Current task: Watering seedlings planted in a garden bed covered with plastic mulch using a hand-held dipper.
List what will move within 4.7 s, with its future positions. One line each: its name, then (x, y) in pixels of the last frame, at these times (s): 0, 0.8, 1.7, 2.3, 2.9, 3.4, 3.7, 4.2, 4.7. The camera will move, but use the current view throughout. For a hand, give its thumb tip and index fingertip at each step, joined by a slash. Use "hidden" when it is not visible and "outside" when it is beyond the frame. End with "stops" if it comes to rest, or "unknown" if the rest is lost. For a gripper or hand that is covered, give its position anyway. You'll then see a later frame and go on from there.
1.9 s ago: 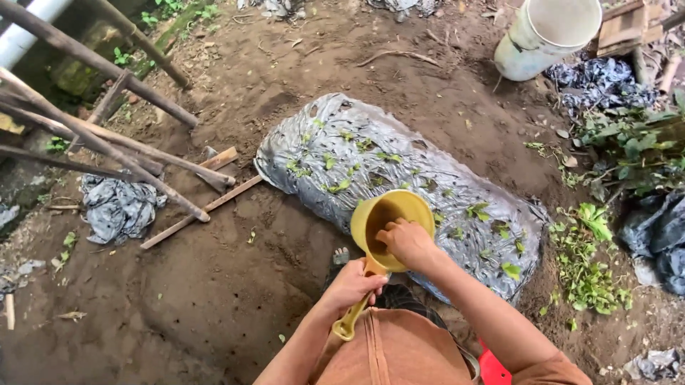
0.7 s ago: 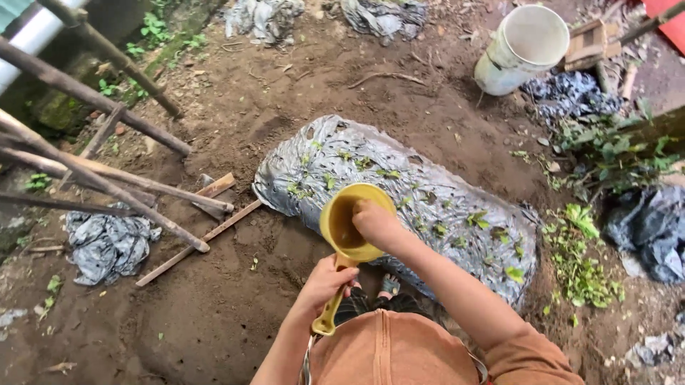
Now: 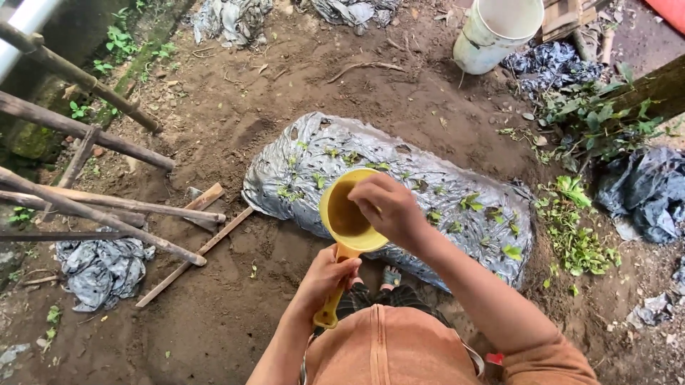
yellow plastic dipper: (353, 224) (339, 228) (351, 223) (410, 242) (447, 257) (500, 280) (530, 289) (520, 285) (512, 286)
left hand: (360, 261)/(358, 257) (345, 263)/(338, 264) (350, 260)/(346, 257) (408, 283)/(403, 280) (446, 296)/(441, 294) (497, 319)/(490, 318) (525, 329)/(518, 326) (516, 324)/(511, 320) (509, 325)/(504, 321)
right hand: (358, 205)/(352, 203) (372, 212)/(362, 197) (420, 232)/(424, 232) (406, 240)/(402, 241) (538, 234)/(537, 239) (483, 265)/(484, 268) (515, 281)/(508, 275) outside (599, 294)/(588, 276)

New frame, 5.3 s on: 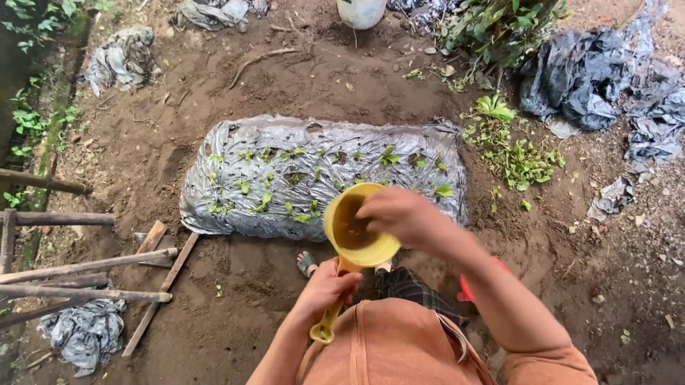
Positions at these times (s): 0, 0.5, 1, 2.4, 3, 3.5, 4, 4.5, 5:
yellow plastic dipper: (360, 236) (346, 235) (361, 235) (368, 236) (362, 234) (371, 237) (305, 232) (287, 242) (303, 224)
left hand: (362, 276)/(356, 275) (350, 272)/(345, 271) (364, 274)/(357, 274) (371, 275)/(364, 274) (366, 269)/(362, 268) (378, 277)/(375, 274) (321, 270)/(318, 271) (302, 277)/(301, 273) (312, 263)/(310, 264)
right hand: (370, 226)/(360, 223) (439, 187)/(435, 177) (356, 238)/(352, 230) (366, 245)/(359, 229) (466, 186)/(461, 186) (367, 246)/(365, 238) (324, 229)/(297, 217) (303, 226)/(290, 214) (302, 229)/(289, 213)

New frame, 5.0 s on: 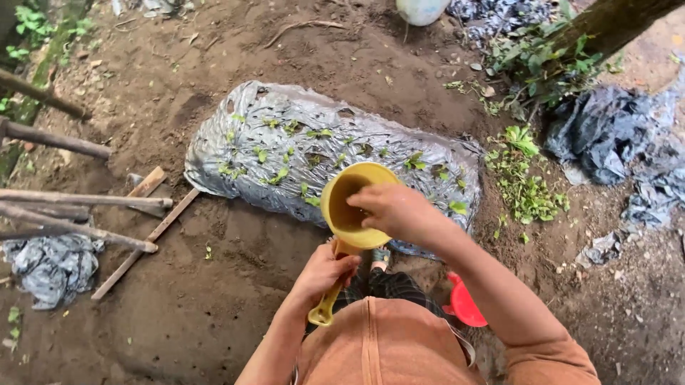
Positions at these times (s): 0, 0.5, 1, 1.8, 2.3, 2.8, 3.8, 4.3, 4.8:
yellow plastic dipper: (358, 218) (342, 214) (363, 220) (433, 229) (425, 233) (421, 239) (401, 240) (389, 240) (410, 243)
left hand: (361, 259)/(357, 260) (341, 254)/(339, 250) (361, 257)/(354, 262) (431, 271)/(425, 269) (426, 273)/(422, 270) (424, 279)/(419, 275) (409, 278)/(405, 278) (397, 280)/(392, 278) (419, 285)/(413, 291)
right hand: (368, 226)/(357, 207) (376, 202)/(373, 185) (363, 226)/(364, 220) (426, 228)/(424, 217) (545, 266)/(543, 267) (502, 237)/(493, 223) (550, 263)/(549, 270) (488, 244)/(477, 224) (420, 245)/(408, 235)

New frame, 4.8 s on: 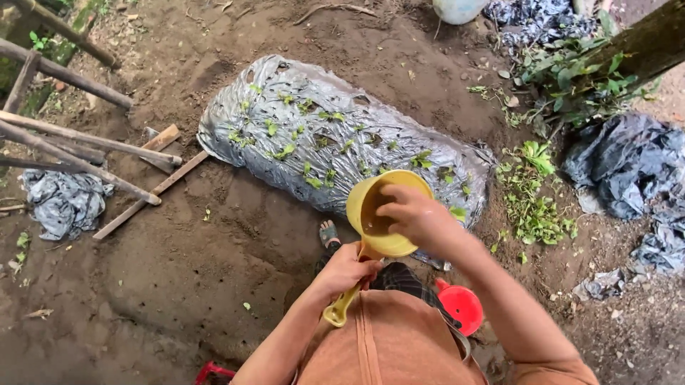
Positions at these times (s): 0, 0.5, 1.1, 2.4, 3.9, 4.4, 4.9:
yellow plastic dipper: (382, 224) (362, 217) (386, 223) (327, 210) (279, 199) (279, 205) (334, 221)
left hand: (383, 266)/(376, 272) (362, 255)/(358, 254) (386, 262)/(383, 263) (331, 250)/(328, 250) (283, 239)/(281, 237) (283, 241)/(280, 242) (330, 261)/(329, 258)
right hand: (390, 226)/(381, 215) (477, 209)/(469, 210) (389, 215)/(388, 216) (336, 205)/(338, 203) (280, 203)/(269, 189) (363, 207)/(359, 204) (342, 214)/(339, 210)

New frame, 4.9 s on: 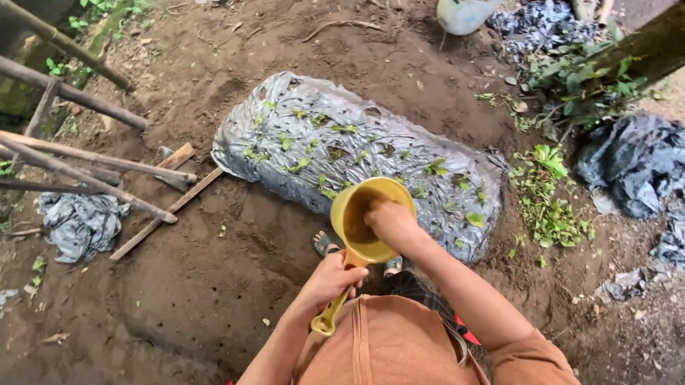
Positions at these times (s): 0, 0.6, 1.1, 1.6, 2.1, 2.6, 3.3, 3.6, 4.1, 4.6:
yellow plastic dipper: (367, 231) (394, 236) (416, 247) (415, 253) (306, 240) (317, 232) (254, 222) (255, 213) (247, 204) (216, 215)
left hand: (366, 272)/(364, 269) (392, 276)/(389, 273) (414, 287)/(411, 282) (419, 291)/(415, 288) (324, 273)/(320, 273) (328, 268)/(326, 266) (270, 255)/(267, 255) (267, 247)/(268, 245) (259, 236)/(253, 238) (231, 245)/(229, 246)
right hand: (371, 224)/(368, 220) (551, 256)/(543, 260) (463, 243)/(455, 227) (427, 254)/(413, 250) (372, 210)/(365, 211) (328, 230)/(330, 229) (292, 156)/(288, 154) (268, 211)/(261, 207) (255, 193)/(253, 197) (255, 130)/(252, 123)

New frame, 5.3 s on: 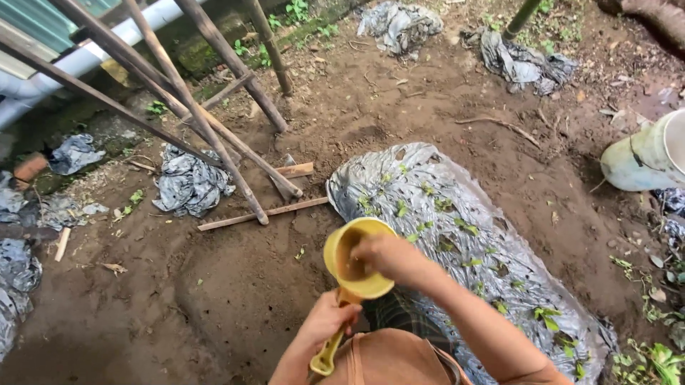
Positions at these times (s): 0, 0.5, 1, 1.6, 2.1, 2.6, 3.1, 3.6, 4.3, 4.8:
yellow plastic dipper: (359, 268) (328, 234) (352, 218) (338, 161) (344, 153) (365, 164) (365, 156) (352, 153) (367, 160) (338, 141)
left hand: (362, 309)/(358, 304) (330, 272)/(327, 273) (347, 252)/(344, 251) (327, 194)/(324, 192) (329, 181)/(326, 178) (341, 188)/(341, 185) (341, 182)/(338, 179) (332, 178)/(330, 174) (343, 186)/(341, 182) (320, 168)/(316, 166)
right hand: (367, 264)/(357, 265) (402, 197)/(400, 195) (358, 220)/(356, 223) (419, 133)/(414, 141) (374, 149)/(378, 137) (368, 174)/(364, 177) (398, 136)/(396, 139) (444, 195)/(445, 189) (368, 136)/(368, 127) (378, 140)/(375, 127)

